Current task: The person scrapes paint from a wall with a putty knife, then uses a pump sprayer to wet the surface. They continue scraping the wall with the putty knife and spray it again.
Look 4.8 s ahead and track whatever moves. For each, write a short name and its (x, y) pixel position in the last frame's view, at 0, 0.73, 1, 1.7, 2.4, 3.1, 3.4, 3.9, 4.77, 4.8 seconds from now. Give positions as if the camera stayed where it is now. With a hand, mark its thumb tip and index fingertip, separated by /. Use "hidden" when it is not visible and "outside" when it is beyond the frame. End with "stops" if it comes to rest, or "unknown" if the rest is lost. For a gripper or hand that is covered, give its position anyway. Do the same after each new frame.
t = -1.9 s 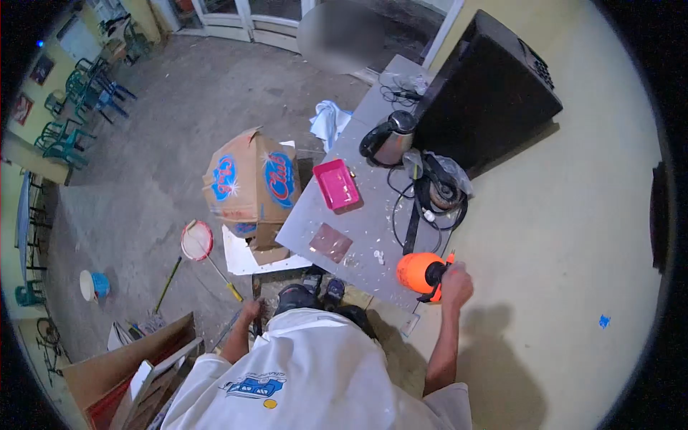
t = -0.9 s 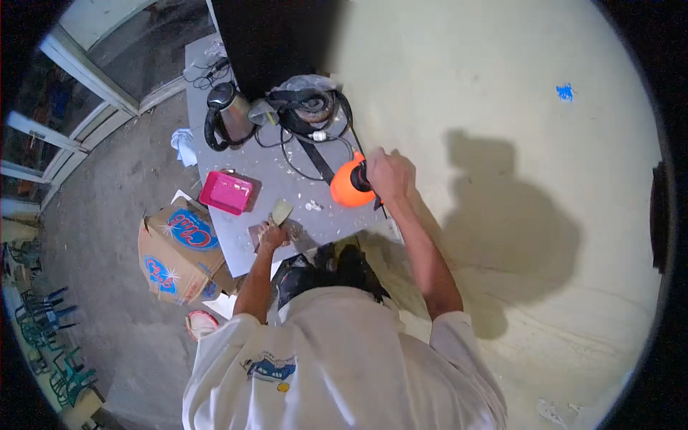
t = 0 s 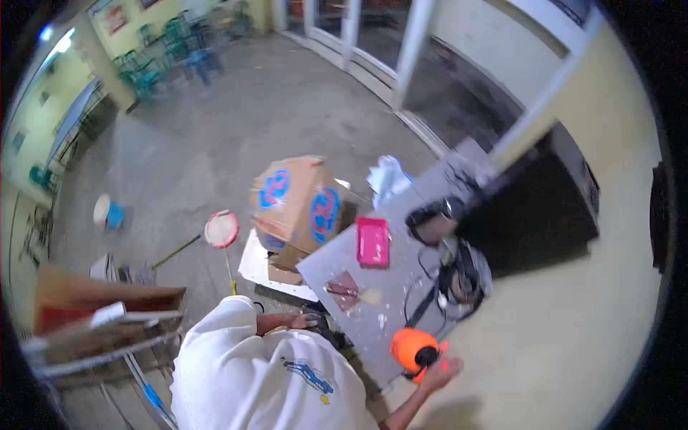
orange pump sprayer: (416, 352) (398, 356) (329, 328) (118, 268) (76, 201) (58, 194) (53, 194) (48, 194) (36, 226) (36, 227)
left hand: (315, 322)/(318, 317) (273, 331)/(271, 329) (252, 311)/(266, 301) (102, 269)/(109, 262) (68, 204)/(73, 201) (52, 194)/(55, 191) (47, 195)/(50, 193) (43, 197)/(47, 196) (31, 226)/(34, 225) (31, 228)/(34, 226)
right hand: (445, 355)/(448, 357) (413, 361)/(409, 367) (341, 343)/(355, 346) (122, 253)/(132, 249) (76, 192)/(84, 193) (60, 184)/(64, 186) (55, 184)/(58, 186) (48, 186)/(52, 188) (36, 216)/(39, 218) (36, 218)/(38, 220)

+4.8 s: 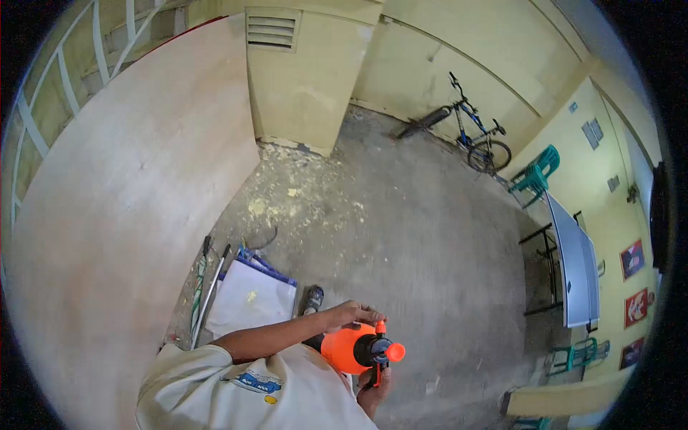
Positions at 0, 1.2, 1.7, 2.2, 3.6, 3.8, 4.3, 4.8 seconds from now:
orange pump sprayer: (357, 348) (337, 119) (334, 112) (338, 119) (325, 117) (322, 116) (320, 119) (317, 130)
left hand: (381, 316)/(384, 321) (352, 96)/(354, 108) (302, 119)/(299, 110) (251, 156)/(248, 157) (257, 157)/(258, 160) (255, 158)/(255, 161) (253, 166)/(254, 166) (251, 164)/(252, 165)
right hand: (387, 372)/(371, 374) (356, 135)/(347, 143) (348, 113)/(340, 123) (351, 120)/(349, 128) (340, 115)/(333, 124) (336, 114)/(329, 122) (333, 117)/(326, 124) (332, 126)/(324, 134)

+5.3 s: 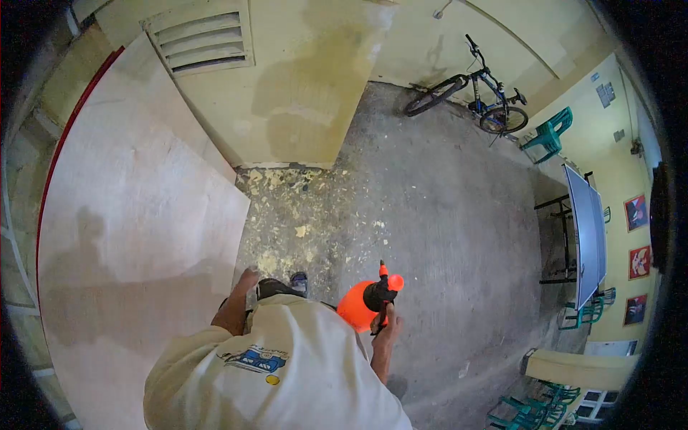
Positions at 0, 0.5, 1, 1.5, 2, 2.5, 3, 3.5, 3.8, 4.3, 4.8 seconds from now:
orange pump sprayer: (367, 302) (385, 293) (397, 290) (401, 288) (391, 292) (399, 283) (389, 284) (405, 285) (420, 277) (477, 279) (490, 297)
left hand: (258, 273)/(256, 273) (262, 267)/(260, 262) (259, 268)/(258, 264) (263, 267)/(260, 259) (261, 267)/(260, 263) (267, 263)/(267, 261) (266, 271)/(265, 264) (270, 269)/(271, 268) (268, 281)/(270, 281) (322, 324)/(321, 322) (344, 386)/(340, 383)
right hand: (392, 305)/(382, 320) (418, 322)/(401, 329) (433, 327)/(413, 332) (438, 331)/(416, 337) (420, 320)/(412, 323) (433, 322)/(416, 321) (431, 324)/(411, 324) (444, 322)/(425, 327) (456, 302)/(440, 310) (499, 289)/(493, 300) (513, 294)/(506, 304)

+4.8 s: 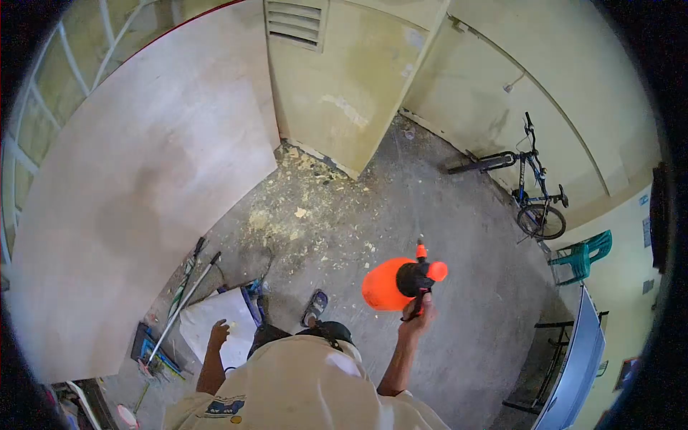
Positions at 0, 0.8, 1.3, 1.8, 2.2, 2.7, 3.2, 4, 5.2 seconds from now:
orange pump sprayer: (398, 283) (362, 352) (374, 344) (345, 342) (240, 385) (115, 421) hidden hidden hidden
left hand: (230, 333)/(230, 327) (220, 388)/(217, 381) (236, 403)/(230, 396) (247, 422)/(242, 416) outside outside unknown
right hand: (430, 297)/(417, 309) (397, 362)/(383, 370) (404, 354)/(393, 362) (344, 304)/(339, 307) (215, 371)/(218, 370) (107, 427)/(117, 429) unknown

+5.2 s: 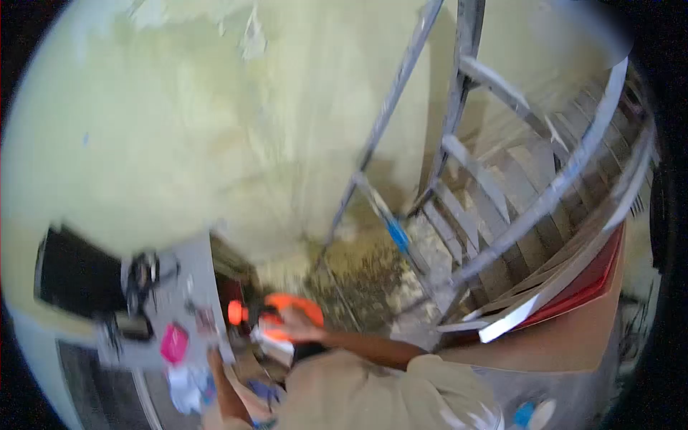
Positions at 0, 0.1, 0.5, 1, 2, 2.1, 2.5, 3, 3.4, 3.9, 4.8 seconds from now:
orange pump sprayer: (283, 317) (252, 299) (189, 253) (179, 249) stops
putty knife with dark red handle: (197, 313) (192, 305) (187, 298) (210, 324) (294, 213) (290, 211) (266, 188) (281, 44) (291, 17) (256, 24) (254, 64)
left hand: (216, 343)/(211, 338) (203, 310)/(198, 301) (214, 287)/(213, 286) (215, 314)/(216, 317) (260, 230)/(271, 228) (261, 212)/(277, 213) (249, 175)/(261, 181) (255, 37)/(268, 43) (261, 15)/(272, 18) (232, 24)/(242, 22) (235, 28)/(250, 38)
right hand: (266, 326)/(280, 325) (233, 303)/(247, 303) (171, 255)/(185, 262) (165, 247)/(170, 253) (280, 231)/(297, 229) (282, 232)/(300, 223) (268, 217)/(278, 199) (290, 51)/(295, 41) (302, 17)/(303, 8) (271, 10)/(271, 4) (241, 67)/(258, 59)

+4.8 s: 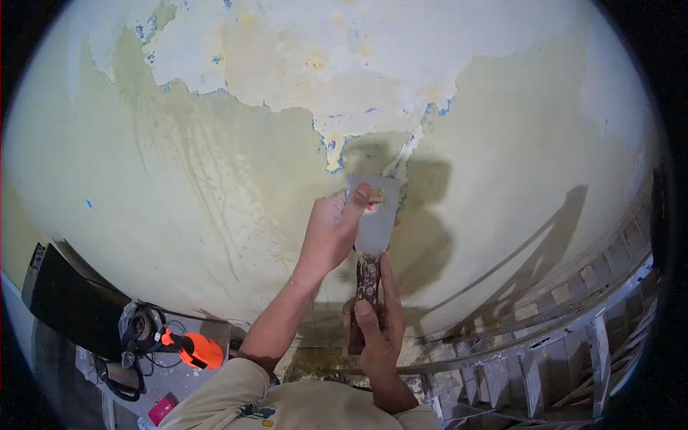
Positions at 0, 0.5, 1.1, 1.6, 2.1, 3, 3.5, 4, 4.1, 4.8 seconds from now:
putty knife with dark red handle: (370, 249) (368, 246) (370, 232) (368, 240) stops
left hand: (365, 184)/(381, 203) (368, 181)/(380, 197) (366, 170)/(374, 193) (361, 179)/(379, 202) (361, 179)/(369, 205) (366, 170)/(376, 193) (367, 169)/(372, 201) (367, 173)/(370, 198) (376, 191)/(377, 207) (381, 183)/(385, 193)

